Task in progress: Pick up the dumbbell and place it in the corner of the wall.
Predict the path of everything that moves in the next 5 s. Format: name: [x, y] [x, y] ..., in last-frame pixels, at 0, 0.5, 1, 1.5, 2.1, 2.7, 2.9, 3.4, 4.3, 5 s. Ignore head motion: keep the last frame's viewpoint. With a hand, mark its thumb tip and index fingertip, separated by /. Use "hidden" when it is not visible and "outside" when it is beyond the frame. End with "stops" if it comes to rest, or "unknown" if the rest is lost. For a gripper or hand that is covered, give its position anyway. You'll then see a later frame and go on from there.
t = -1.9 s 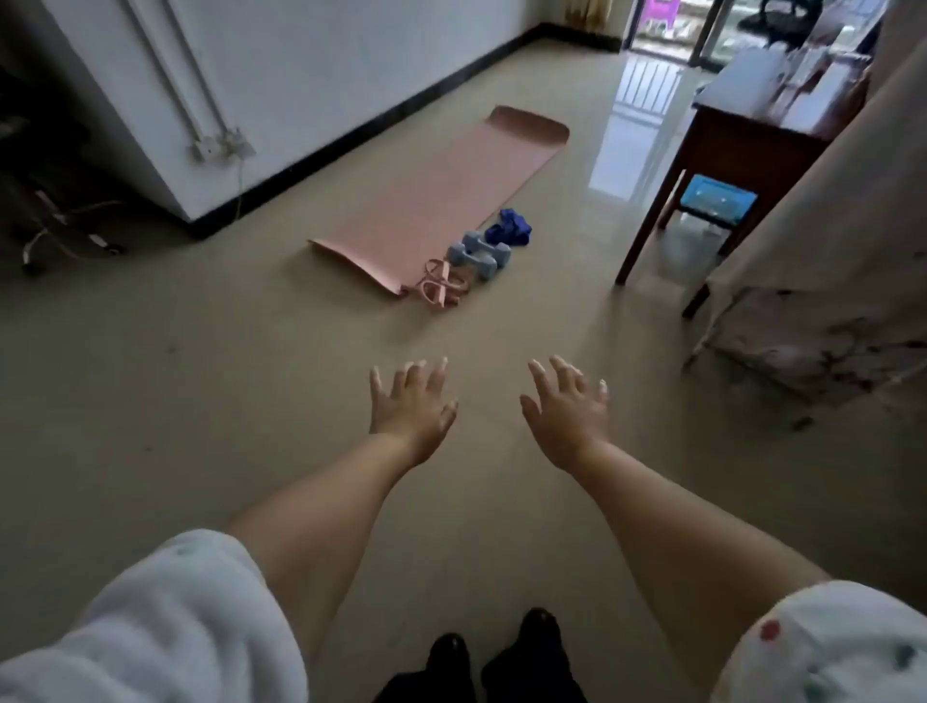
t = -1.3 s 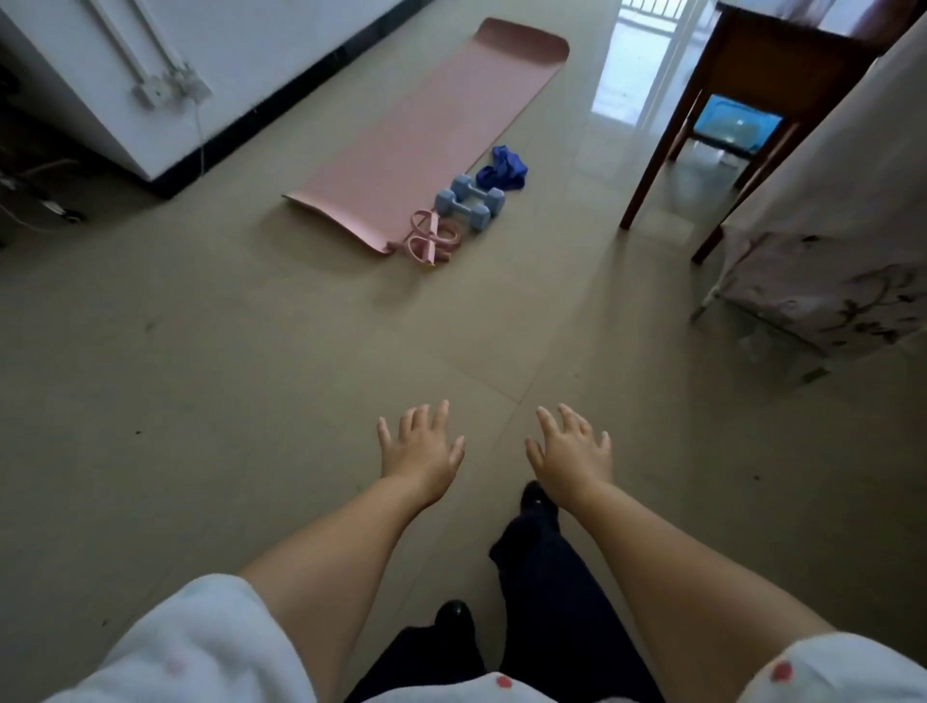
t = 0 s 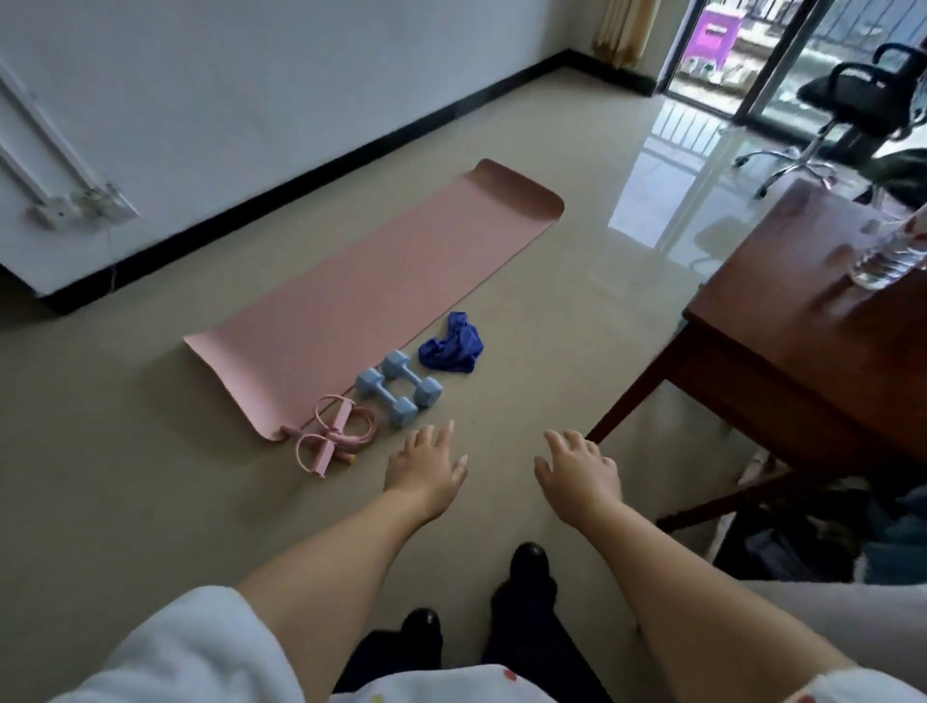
light blue dumbbell: [387, 397] [387, 397] [387, 397] [387, 397] [387, 398] [392, 298] [403, 262] [507, 188] [621, 69] [645, 12]
light blue dumbbell: [411, 378] [411, 378] [411, 378] [411, 378] [416, 372] [439, 274] [463, 243] [589, 196] [689, 87] [707, 27]
left hand: [464, 450]/[446, 414] [450, 364]/[422, 351] [395, 281]/[375, 280] [390, 357]/[375, 364] [389, 392]/[390, 391] [394, 292]/[394, 289] [407, 256]/[407, 254] [517, 186]/[516, 184] [630, 71]/[628, 67] [651, 13]/[650, 13]
right hand: [538, 452]/[548, 426] [512, 329]/[509, 317] [441, 255]/[441, 250] [413, 332]/[412, 331] [406, 375]/[408, 374] [425, 277]/[429, 274] [445, 244]/[452, 246] [574, 189]/[577, 187] [679, 83]/[681, 81] [698, 25]/[699, 24]

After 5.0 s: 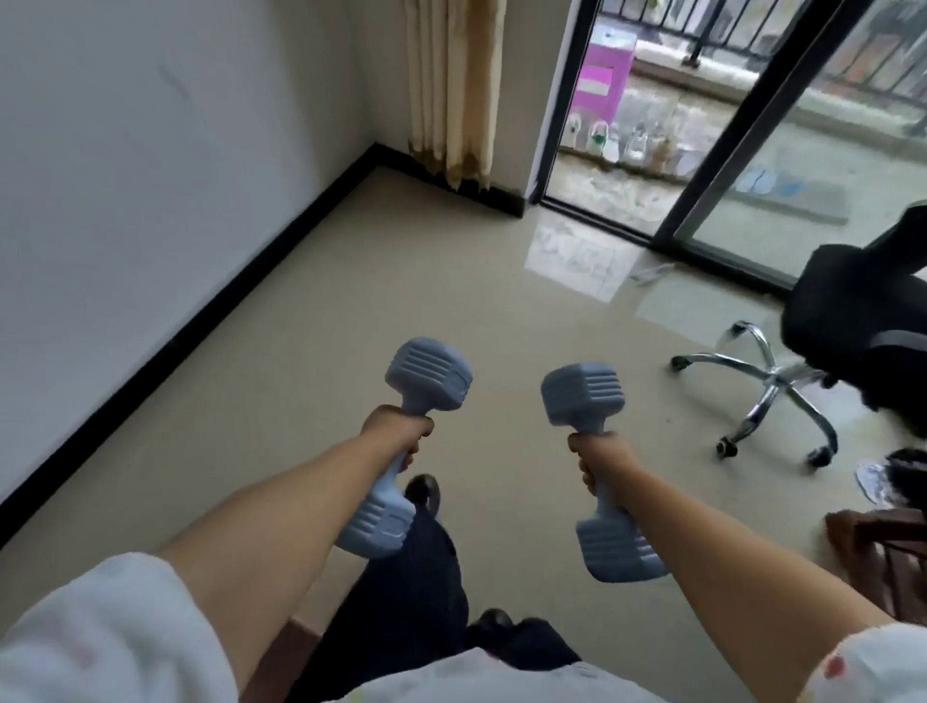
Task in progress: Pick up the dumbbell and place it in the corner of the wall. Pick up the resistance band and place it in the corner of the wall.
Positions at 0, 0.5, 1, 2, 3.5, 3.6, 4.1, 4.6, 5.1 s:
light blue dumbbell: [401, 446] [411, 197] [446, 118] [476, 229] [483, 229] [483, 229] [483, 229] hidden hidden
light blue dumbbell: [601, 471] [548, 227] [546, 145] [503, 239] [501, 242] [501, 242] [501, 242] hidden hidden
left hand: [423, 433]/[421, 434] [425, 188]/[422, 187] [457, 110]/[455, 111] [484, 226]/[482, 225] [465, 56]/[464, 50] [457, 50]/[452, 43] [464, 82]/[442, 74] [493, 229]/[464, 240] [570, 454]/[558, 502]
right hand: [572, 449]/[576, 452] [530, 207]/[533, 206] [533, 126]/[535, 125] [498, 226]/[499, 224] [501, 52]/[511, 53] [496, 47]/[503, 47] [481, 60]/[467, 56] [465, 182]/[435, 186] [493, 398]/[457, 424]

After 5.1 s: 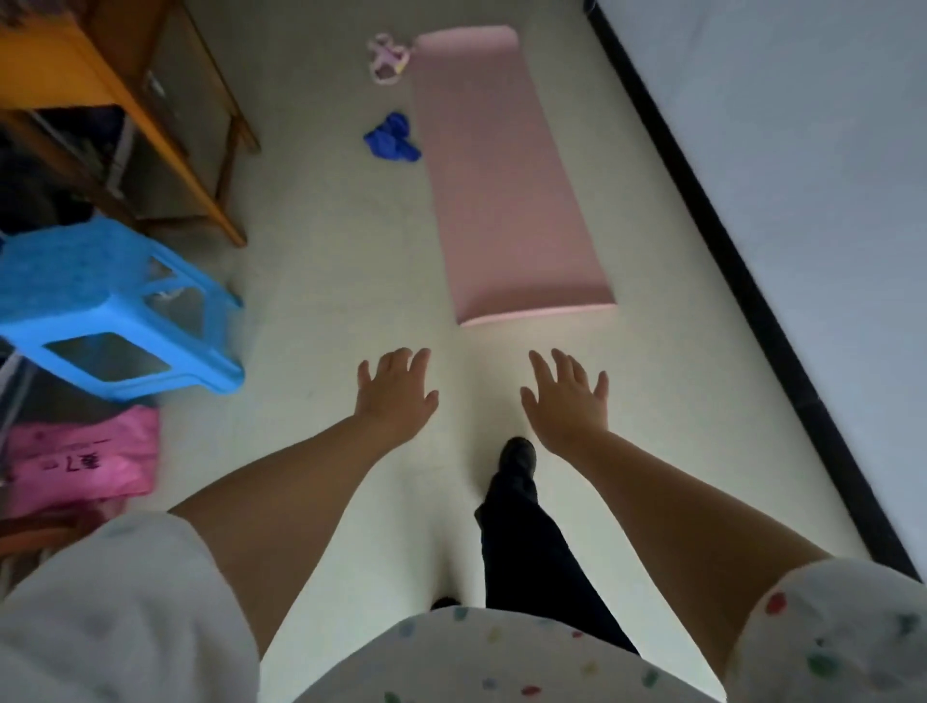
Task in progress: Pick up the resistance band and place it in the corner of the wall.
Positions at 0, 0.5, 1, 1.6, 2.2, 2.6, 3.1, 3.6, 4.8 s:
pink pedal resistance band: [388, 59] [388, 59] [388, 59] [388, 59] [388, 59] [388, 59] [388, 59] [388, 58] outside
left hand: [433, 387]/[423, 345] [357, 170]/[339, 151] [246, 17]/[234, 5] outside outside outside outside [378, 58]/[374, 65] outside
right hand: [527, 384]/[536, 347] [438, 162]/[438, 138] [313, 20]/[314, 4] outside outside outside outside [389, 67]/[398, 66] outside

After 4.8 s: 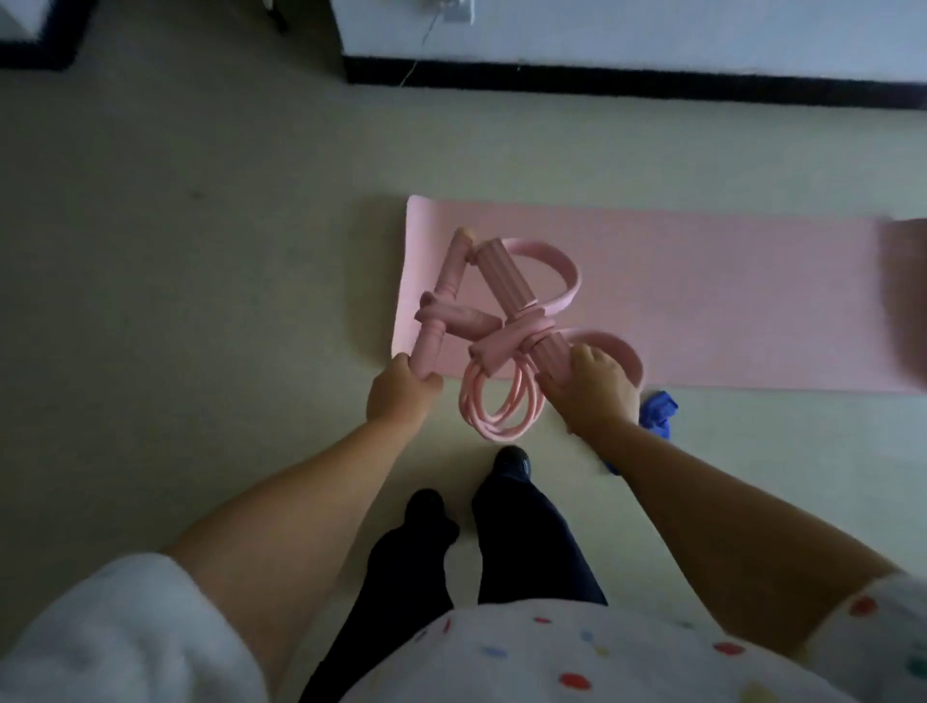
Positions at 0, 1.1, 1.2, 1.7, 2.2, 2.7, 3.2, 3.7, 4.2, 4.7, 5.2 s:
pink pedal resistance band: [507, 333] outside outside outside outside outside outside outside outside outside outside
left hand: [431, 375]/[418, 373] outside outside outside outside outside outside outside outside outside outside
right hand: [536, 369]/[565, 359] outside outside outside outside outside outside outside outside outside outside

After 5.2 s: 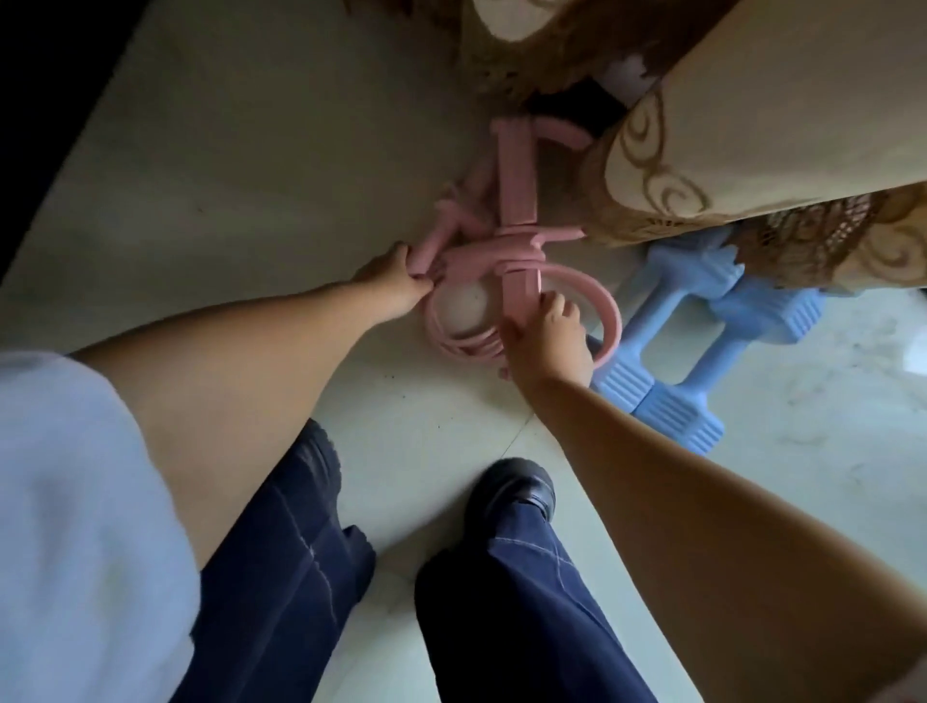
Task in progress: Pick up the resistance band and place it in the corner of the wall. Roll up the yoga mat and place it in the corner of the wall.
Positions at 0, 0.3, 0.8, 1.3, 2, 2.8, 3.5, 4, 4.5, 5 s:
left hand: [434, 274]/[407, 259] [381, 295]/[344, 250] unknown
right hand: [506, 315]/[537, 306] [504, 345]/[541, 304] unknown

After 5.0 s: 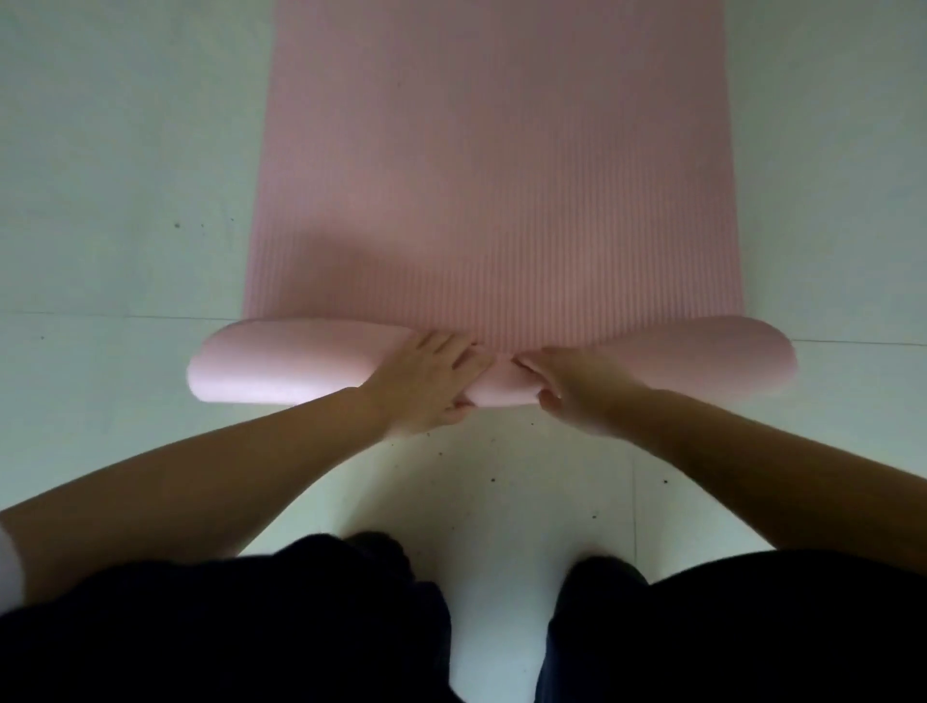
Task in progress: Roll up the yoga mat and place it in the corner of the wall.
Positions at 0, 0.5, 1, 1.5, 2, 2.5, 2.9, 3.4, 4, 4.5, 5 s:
pink yoga mat: [495, 203] [503, 187] [504, 164] [509, 121] [499, 190] [495, 166] [499, 143] [495, 145] [491, 143] [490, 139] [486, 200]
left hand: [463, 403]/[480, 350] [482, 332]/[472, 322] [485, 273]/[473, 232] [436, 299]/[465, 270] [449, 437]/[453, 405] [449, 287]/[442, 234] [476, 375]/[484, 269] [445, 399]/[484, 331] [475, 312]/[457, 251] [470, 358]/[494, 274] [470, 434]/[482, 345]
right hand: [537, 383]/[516, 353] [539, 328]/[543, 323] [563, 349]/[533, 280] [570, 309]/[525, 269] [560, 418]/[519, 400] [527, 399]/[526, 307] [535, 348]/[537, 257] [553, 399]/[528, 350] [568, 301]/[560, 258] [548, 356]/[526, 281] [554, 437]/[527, 353]

